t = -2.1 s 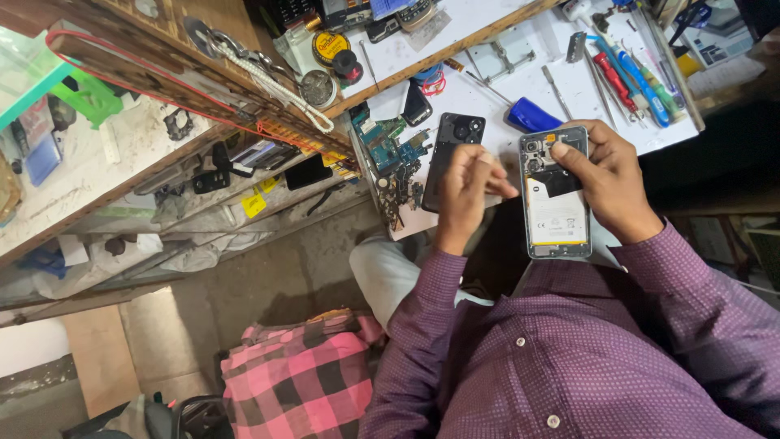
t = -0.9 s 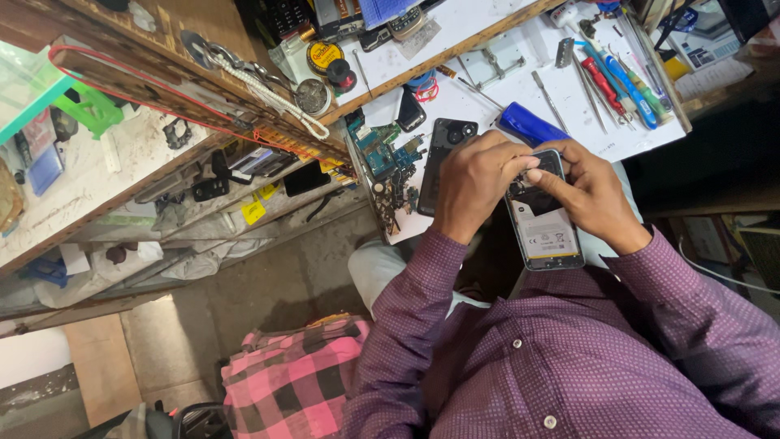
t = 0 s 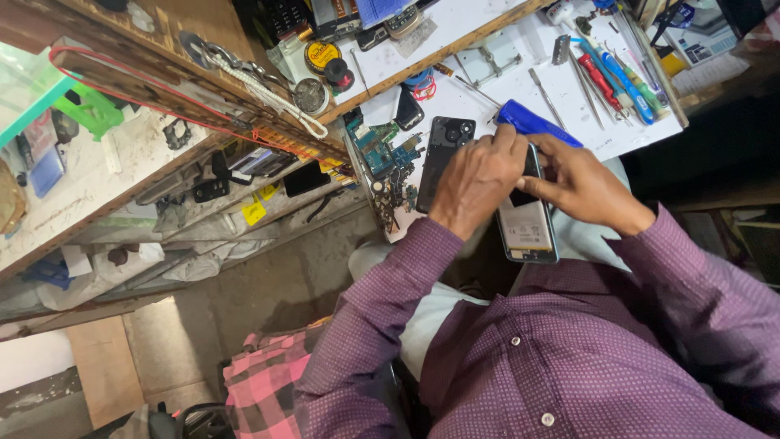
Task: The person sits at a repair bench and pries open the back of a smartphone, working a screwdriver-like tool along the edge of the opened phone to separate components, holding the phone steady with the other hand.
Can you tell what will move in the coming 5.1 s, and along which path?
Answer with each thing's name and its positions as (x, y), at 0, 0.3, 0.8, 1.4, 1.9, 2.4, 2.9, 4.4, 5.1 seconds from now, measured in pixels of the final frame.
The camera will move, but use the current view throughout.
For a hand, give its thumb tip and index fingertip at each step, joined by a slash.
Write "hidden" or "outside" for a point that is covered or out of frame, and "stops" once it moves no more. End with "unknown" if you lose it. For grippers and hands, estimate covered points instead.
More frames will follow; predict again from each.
opened smartphone with exposed battery: (525, 205) (517, 184) (521, 191) (522, 189) (523, 180) (536, 171) (538, 171) (479, 183) (472, 196)
blue-handled screwdriver tool: (512, 113) (512, 113) (512, 113) (512, 113) (512, 113) (512, 113) (512, 113) (514, 115) (546, 119)
left hand: (512, 160)/(508, 148) (498, 134)/(491, 130) (487, 145)/(482, 139) (488, 143)/(495, 135) (505, 131)/(492, 118) (468, 114)/(472, 121) (464, 122)/(461, 110) (480, 192)/(477, 174) (478, 196)/(463, 178)
right hand: (522, 186)/(522, 142) (512, 162)/(500, 125) (503, 167)/(493, 133) (513, 165)/(503, 130) (513, 153)/(506, 118) (539, 139)/(526, 111) (544, 139)/(534, 110) (522, 116)/(527, 90) (542, 138)/(542, 122)

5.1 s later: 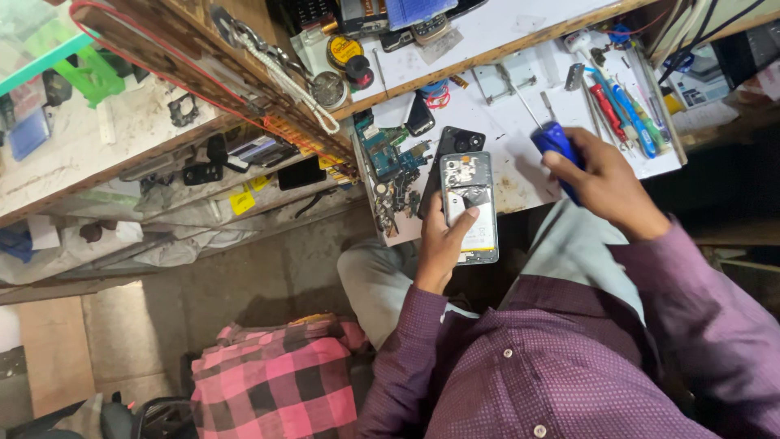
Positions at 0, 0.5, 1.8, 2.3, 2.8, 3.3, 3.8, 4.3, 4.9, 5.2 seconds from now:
opened smartphone with exposed battery: (469, 209) (500, 220) (500, 229) (501, 232) (498, 231) (497, 228) (503, 225) stops
blue-handled screwdriver tool: (552, 141) (595, 228) (592, 219) (595, 221) (600, 223) (594, 224) (585, 227) (590, 220) stops
left hand: (476, 209)/(463, 190) (504, 219)/(495, 182) (502, 228)/(497, 184) (504, 231)/(500, 188) (501, 229)/(491, 186) (500, 228)/(489, 185) (505, 224)/(491, 183) stops
right hand: (545, 159)/(545, 144) (595, 230)/(588, 235) (573, 231)/(593, 204) (577, 236)/(594, 209) (581, 238)/(602, 211) (574, 237)/(596, 209) (566, 233)/(588, 212) (571, 229)/(592, 207) (562, 230)/(584, 203) (562, 228)/(585, 199)

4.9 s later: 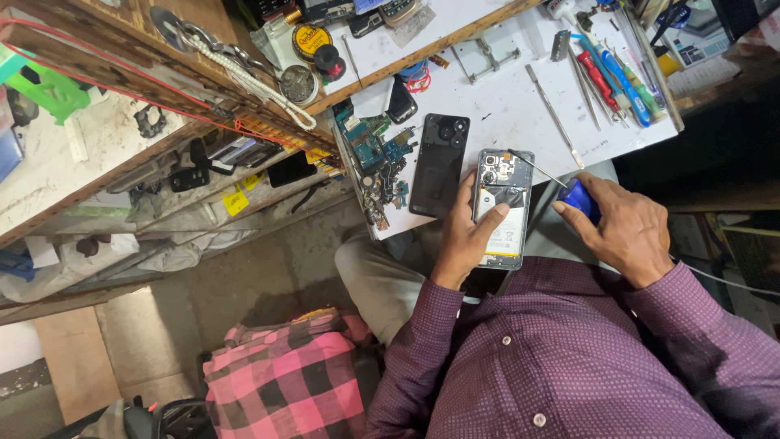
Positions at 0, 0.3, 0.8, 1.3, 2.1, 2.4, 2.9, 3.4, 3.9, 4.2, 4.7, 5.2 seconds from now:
opened smartphone with exposed battery: (501, 210) (500, 209) (501, 209) (505, 213) (510, 216) (510, 216) (506, 224) (502, 206) (450, 169) (445, 156) stops
blue-handled screwdriver tool: (580, 198) (580, 195) (580, 197) (594, 185) (574, 194) (574, 195) (607, 169) (591, 159) (541, 190) (576, 205) (562, 219) (550, 219)
left hand: (505, 207)/(485, 168) (504, 205)/(483, 166) (506, 205)/(483, 168) (509, 210)/(486, 171) (513, 214)/(493, 172) (513, 214)/(495, 173) (508, 222)/(495, 182) (438, 188)/(466, 168) (464, 173)/(459, 150) (460, 163)/(449, 137) (466, 165)/(449, 136) (464, 169)/(448, 140)
right hand: (558, 208)/(580, 178) (558, 206)/(580, 174) (560, 209)/(580, 178) (570, 192)/(596, 165) (553, 211)/(575, 175) (554, 208)/(574, 174) (585, 183)/(597, 166) (555, 187)/(567, 165) (514, 189)/(522, 185) (578, 189)/(559, 199) (546, 222)/(563, 210) (533, 222)/(552, 214)

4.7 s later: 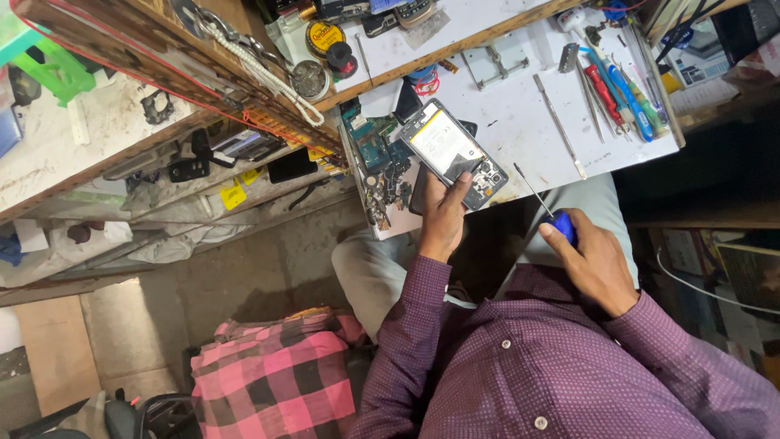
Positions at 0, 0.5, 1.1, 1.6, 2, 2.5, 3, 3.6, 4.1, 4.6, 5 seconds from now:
opened smartphone with exposed battery: (453, 155) (453, 158) (450, 167) (444, 167) (445, 168) (446, 167) stops
blue-handled screwdriver tool: (561, 228) (548, 228) (550, 223) (545, 233) (542, 231) (545, 225) (550, 219) (547, 223) (559, 224) (548, 224) (545, 223)
black phone back cover: (442, 168) (442, 168) (444, 176) (443, 176) (443, 176) (459, 170) stops
left hand: (469, 170)/(453, 141) (467, 174)/(452, 145) (464, 183)/(445, 157) stops
right hand: (545, 230)/(562, 220) (532, 230)/(550, 223) (537, 220)/(548, 226) (526, 233)/(543, 229) (525, 231)/(541, 225) (527, 226)/(542, 218) (531, 220)/(548, 209) (528, 225)/(545, 215) (540, 229)/(561, 225) (530, 227)/(547, 221) (527, 224)/(544, 219)

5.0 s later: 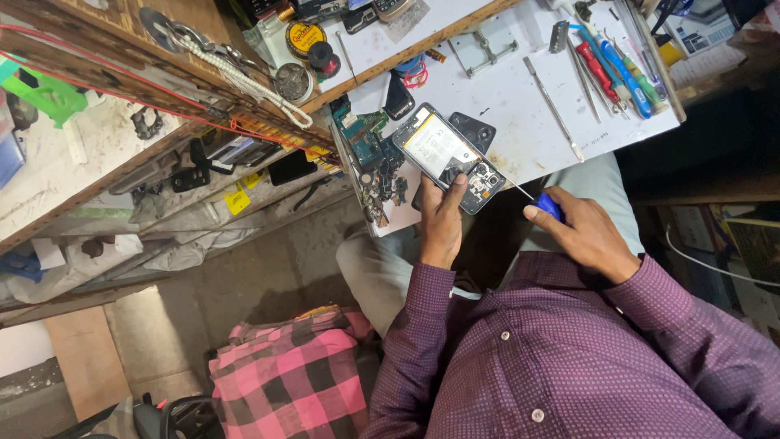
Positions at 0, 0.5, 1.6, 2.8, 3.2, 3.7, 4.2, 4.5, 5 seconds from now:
opened smartphone with exposed battery: (448, 159) (448, 159) (437, 145) (435, 158) stops
blue-handled screwdriver tool: (547, 209) (547, 209) (549, 203) (538, 204) (534, 203) (531, 206) (529, 205) stops
left hand: (463, 174)/(443, 147) (462, 175)/(441, 148) (453, 159)/(424, 133) (459, 162)/(451, 144) stops
right hand: (529, 211)/(546, 204) (528, 210)/(546, 205) (533, 203)/(547, 202) (523, 201)/(532, 205) (520, 198)/(525, 211) (517, 200)/(523, 215) (516, 201)/(522, 216) (514, 201)/(526, 204) (510, 202)/(520, 195)

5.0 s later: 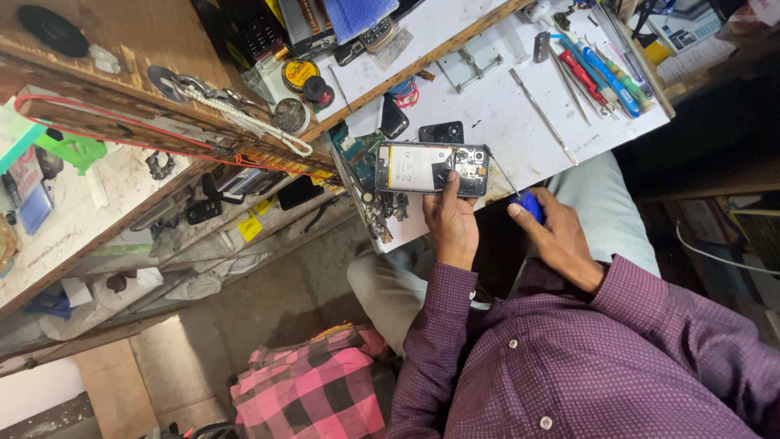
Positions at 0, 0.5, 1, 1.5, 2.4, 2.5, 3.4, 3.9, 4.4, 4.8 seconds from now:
opened smartphone with exposed battery: (433, 168) (424, 168) (414, 168) (416, 176) (417, 157) (418, 157) (412, 159) (412, 155) (450, 149) (446, 136)
blue-handled screwdriver tool: (529, 206) (542, 207) (546, 206) (534, 165) (512, 162) (512, 163) (506, 160) (506, 159) (562, 157) (559, 196)
left hand: (453, 173)/(443, 157) (447, 171)/(432, 154) (436, 171)/(421, 153) (436, 182)/(426, 165) (445, 156)/(433, 154) (446, 157)/(434, 156) (440, 156)/(429, 156) (439, 152)/(428, 153) (462, 164)/(454, 149) (460, 148)/(429, 163)
right hand: (512, 209)/(523, 201) (530, 204)/(533, 197) (538, 199)/(532, 197) (540, 158)/(543, 149) (559, 107)/(550, 103) (571, 103)/(575, 98) (596, 75)/(589, 85) (500, 161)/(522, 127) (562, 147)/(556, 131) (564, 182)/(541, 171)

